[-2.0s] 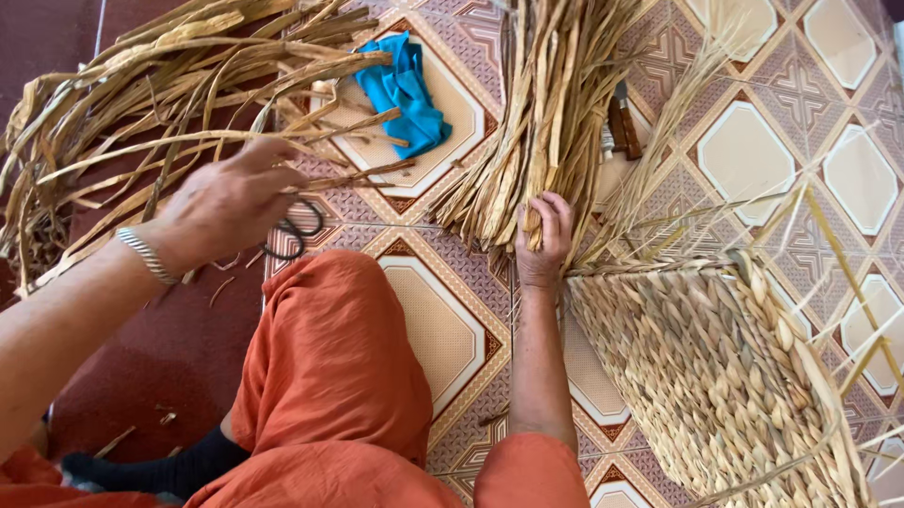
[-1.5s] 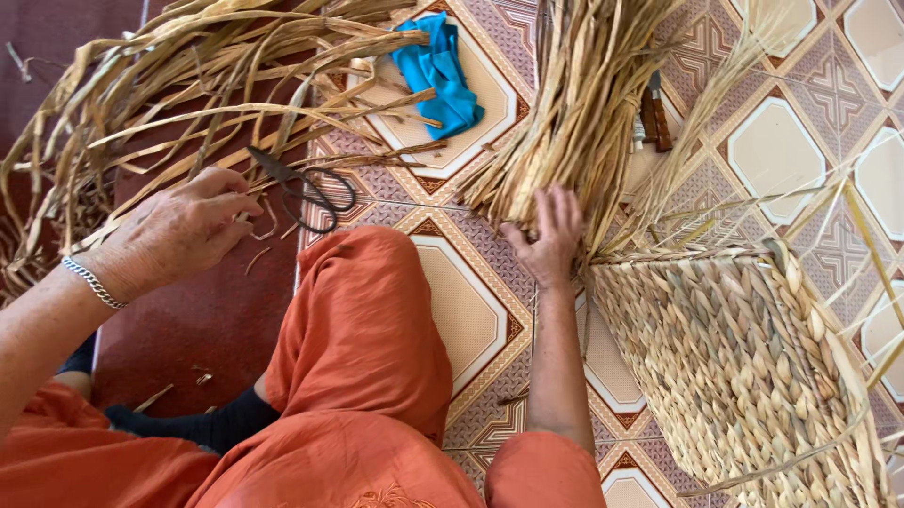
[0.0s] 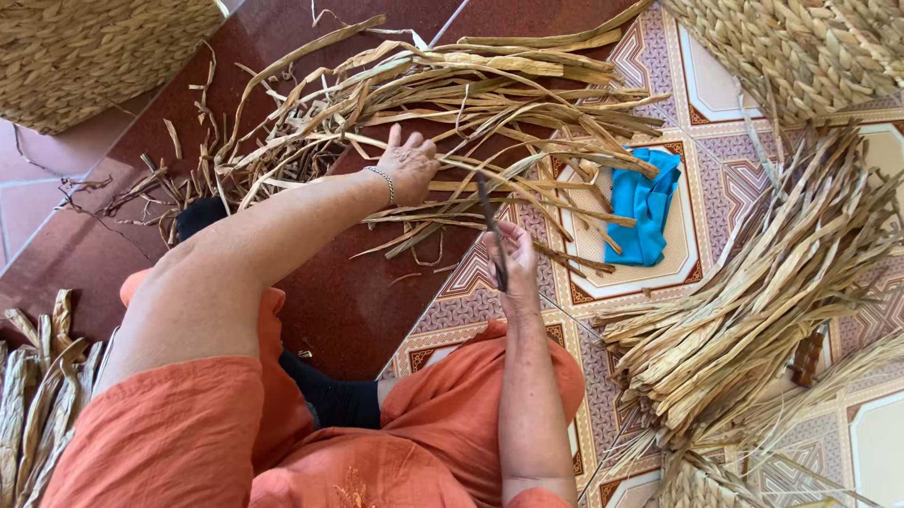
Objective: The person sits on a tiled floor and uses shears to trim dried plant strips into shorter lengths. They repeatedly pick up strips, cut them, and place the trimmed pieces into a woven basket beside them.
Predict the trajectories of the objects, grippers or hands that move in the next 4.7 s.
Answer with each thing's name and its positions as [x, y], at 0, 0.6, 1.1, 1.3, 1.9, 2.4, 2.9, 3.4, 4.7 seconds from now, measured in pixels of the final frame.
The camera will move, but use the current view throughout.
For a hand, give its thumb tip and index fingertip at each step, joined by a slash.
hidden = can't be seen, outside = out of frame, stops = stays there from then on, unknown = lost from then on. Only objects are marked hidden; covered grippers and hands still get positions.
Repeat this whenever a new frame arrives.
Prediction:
black metal shears: [493, 234] [575, 236] [572, 229] [540, 222] [551, 231] [512, 232] [492, 241] [493, 240] [620, 273]
long pale flat dried strip: [441, 185] [450, 217] [413, 221] [349, 227] [324, 248] [325, 257] [324, 260] [324, 261] [376, 262]
left hand: [421, 193]/[430, 174] [423, 223]/[439, 206] [398, 233]/[404, 214] [465, 227]/[465, 207] [501, 225]/[496, 212] [475, 189]/[477, 189] [483, 197]/[483, 195] [482, 196]/[480, 199] [474, 230]/[484, 220]
right hand: [489, 233]/[496, 224] [579, 223]/[573, 209] [546, 210]/[566, 198] [505, 214]/[524, 194] [514, 222]/[532, 204] [496, 226]/[501, 201] [481, 238]/[486, 208] [483, 230]/[483, 222] [624, 240]/[616, 245]

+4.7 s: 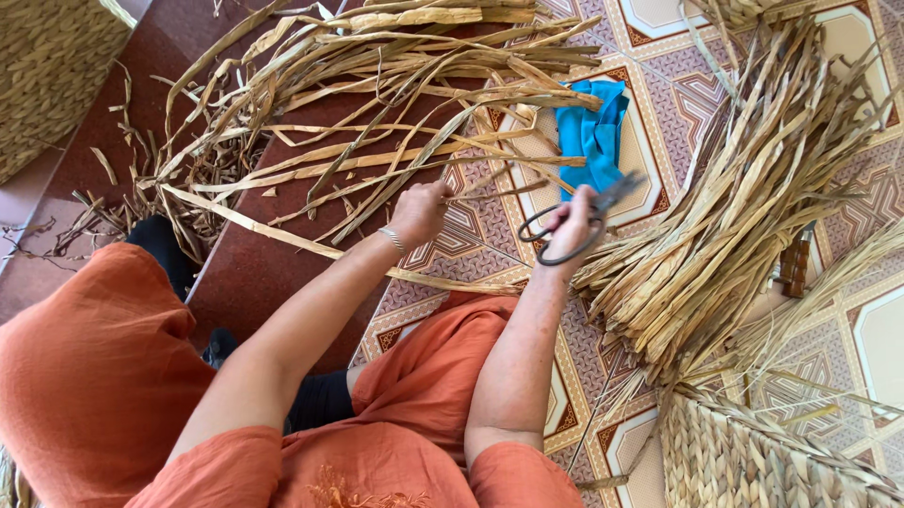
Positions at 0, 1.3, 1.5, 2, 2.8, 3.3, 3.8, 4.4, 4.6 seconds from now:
black metal shears: [582, 217] [505, 193] [507, 194] [485, 189] [471, 190] [469, 196] [482, 197] [469, 196] [461, 199]
brown dried strip: [466, 190] [443, 218] [437, 217] [414, 261] [409, 254] [410, 250] [405, 246] [368, 170] [392, 178]
left hand: [441, 205]/[449, 193] [437, 223]/[443, 222] [432, 219]/[439, 208] [477, 184]/[460, 145] [440, 157]/[440, 138] [451, 176]/[451, 165] [436, 168]/[436, 162] [410, 53]/[414, 41] [458, 78]/[451, 48]
right hand: [587, 185]/[582, 192] [500, 170]/[491, 167] [502, 174]/[493, 167] [459, 185]/[469, 169] [473, 183]/[458, 165] [472, 186]/[454, 185] [474, 182]/[469, 188] [472, 207]/[476, 186] [476, 164]/[480, 155]

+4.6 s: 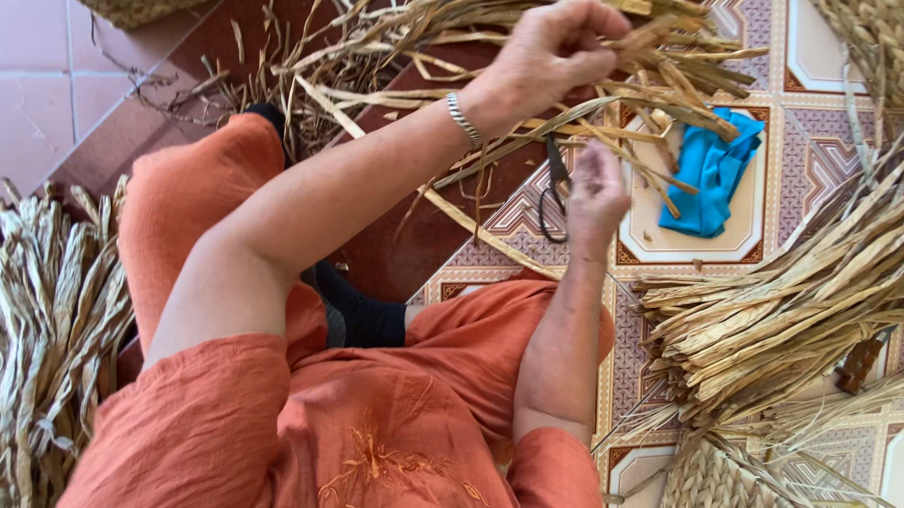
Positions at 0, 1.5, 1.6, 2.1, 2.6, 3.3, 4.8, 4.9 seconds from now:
brown dried strip: [516, 138] [653, 400] [641, 423] [564, 460] [593, 458] [593, 458] hidden hidden
thin brown dried strip: hidden hidden hidden hidden [635, 433] outside hidden hidden
left hand: [614, 61]/[620, 29] [526, 264]/[529, 254] [554, 291]/[551, 281] [536, 267]/[548, 264] [511, 223]/[521, 219] [499, 213]/[508, 209] [451, 163]/[442, 152] [445, 171]/[440, 156]
right hand: [581, 154]/[585, 148] [699, 500]/[702, 494] outside outside [617, 438]/[644, 443] outside [589, 381]/[594, 377] [564, 314]/[567, 305]

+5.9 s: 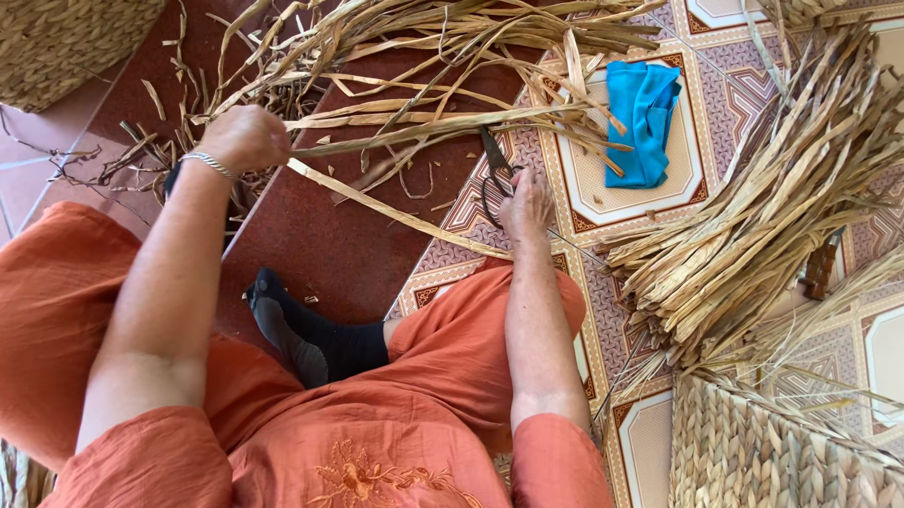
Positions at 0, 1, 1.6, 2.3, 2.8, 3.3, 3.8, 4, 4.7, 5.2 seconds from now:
black metal shears: [497, 175] [535, 179] [514, 181] [495, 189] [584, 196] [532, 191] [551, 189] [555, 188] [530, 184] [520, 182]
greenish tan dried strip: [410, 134] [351, 147] [388, 166] [346, 230] [379, 233] [429, 228] stops
slender tan dried strip: hidden hidden hidden hidden hidden [486, 136] [440, 147] [376, 172] [391, 165] [399, 186]
left hand: [286, 161]/[286, 157] [468, 143]/[466, 133] [486, 126]/[489, 126] [490, 142]/[488, 149] [511, 201]/[512, 196] [435, 160]/[434, 150] [379, 158]/[374, 168] [323, 184]/[317, 178] [470, 157]/[466, 158] [485, 163]/[483, 161]
right hand: [517, 203]/[517, 181] [565, 162]/[534, 155] [519, 165]/[503, 159] [488, 177]/[487, 177] [615, 179]/[584, 168] [550, 158]/[520, 168] [582, 161]/[545, 166] [591, 163]/[551, 162] [547, 159]/[516, 169] [526, 161]/[502, 165]

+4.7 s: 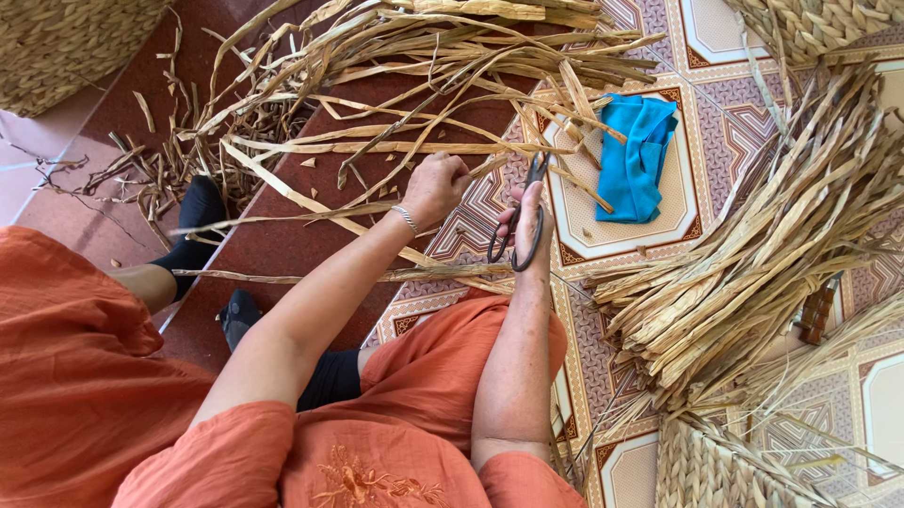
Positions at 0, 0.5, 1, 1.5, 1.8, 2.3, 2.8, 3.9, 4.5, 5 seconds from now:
black metal shears: [523, 209] [511, 207] [522, 213] [559, 219] [549, 215] [553, 219] [543, 214] [511, 208] [509, 209] [537, 214]
slender tan dried strip: [346, 213] [325, 258] [322, 263] [318, 259] [311, 254] stops
narrow golden dried strip: hidden hidden hidden hidden [423, 141] [411, 150] [341, 205] [339, 238] [340, 242] [342, 245]
left hand: [464, 177]/[461, 178] [478, 186]/[476, 183] [476, 190]/[474, 190] [464, 220]/[467, 217] [412, 168]/[405, 152] [362, 154]/[347, 164] [425, 179]/[426, 165] [466, 183]/[477, 178] [465, 185]/[478, 182] [466, 199]/[477, 196]
right hand: [540, 185]/[510, 192] [517, 187]/[495, 188] [534, 190]/[508, 196] [593, 196]/[555, 194] [577, 189]/[540, 193] [582, 194]/[545, 193] [570, 188]/[534, 192] [512, 188]/[495, 188] [514, 189]/[496, 189] [556, 191]/[525, 192]

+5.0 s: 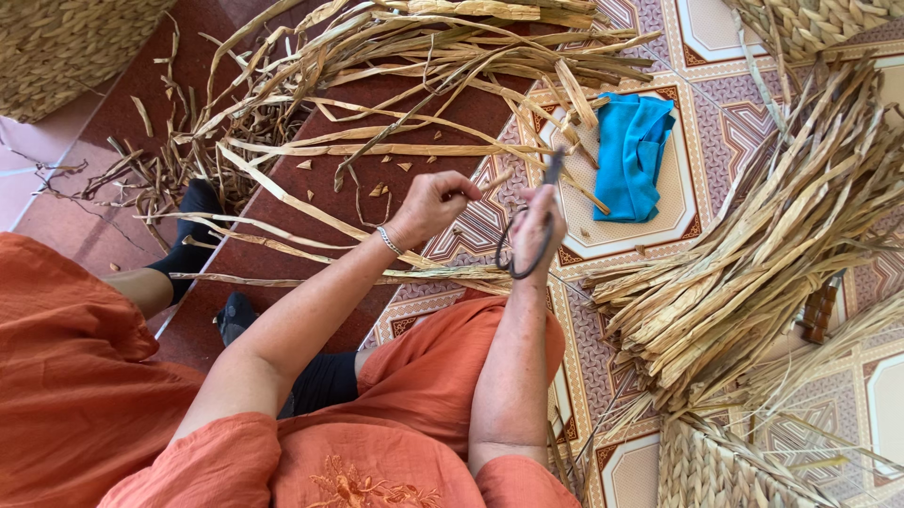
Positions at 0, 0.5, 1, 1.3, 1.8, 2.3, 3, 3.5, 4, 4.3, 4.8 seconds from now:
black metal shears: [535, 214] [545, 225] [553, 220] [544, 207] [532, 211] [493, 214] [497, 216] [479, 210] [487, 204] [482, 230] [597, 243]
narrow golden dried strip: [339, 247] [311, 235] stops
long golden dried strip: hidden [468, 140] [479, 162] [441, 234] [453, 238] [432, 247] [421, 251] [196, 188] [215, 269] [390, 171] [537, 251]
left hand: [464, 200]/[475, 197] [478, 181]/[493, 156] [465, 173]/[464, 174] [432, 248]/[436, 244] [440, 241]/[442, 215] [475, 177]/[474, 173] [463, 170]/[464, 172] [48, 74]/[103, 90] [18, 188]/[59, 194] [399, 187]/[411, 177] [497, 256]/[493, 249]
right hand: [553, 191]/[523, 192] [581, 196]/[542, 197] [566, 188]/[553, 190] [534, 184]/[547, 175] [509, 189]/[508, 185] [475, 204]/[478, 189] [500, 202]/[481, 199] [459, 209]/[483, 200] [468, 196]/[484, 195] [466, 251]/[469, 211] [598, 249]/[599, 221]

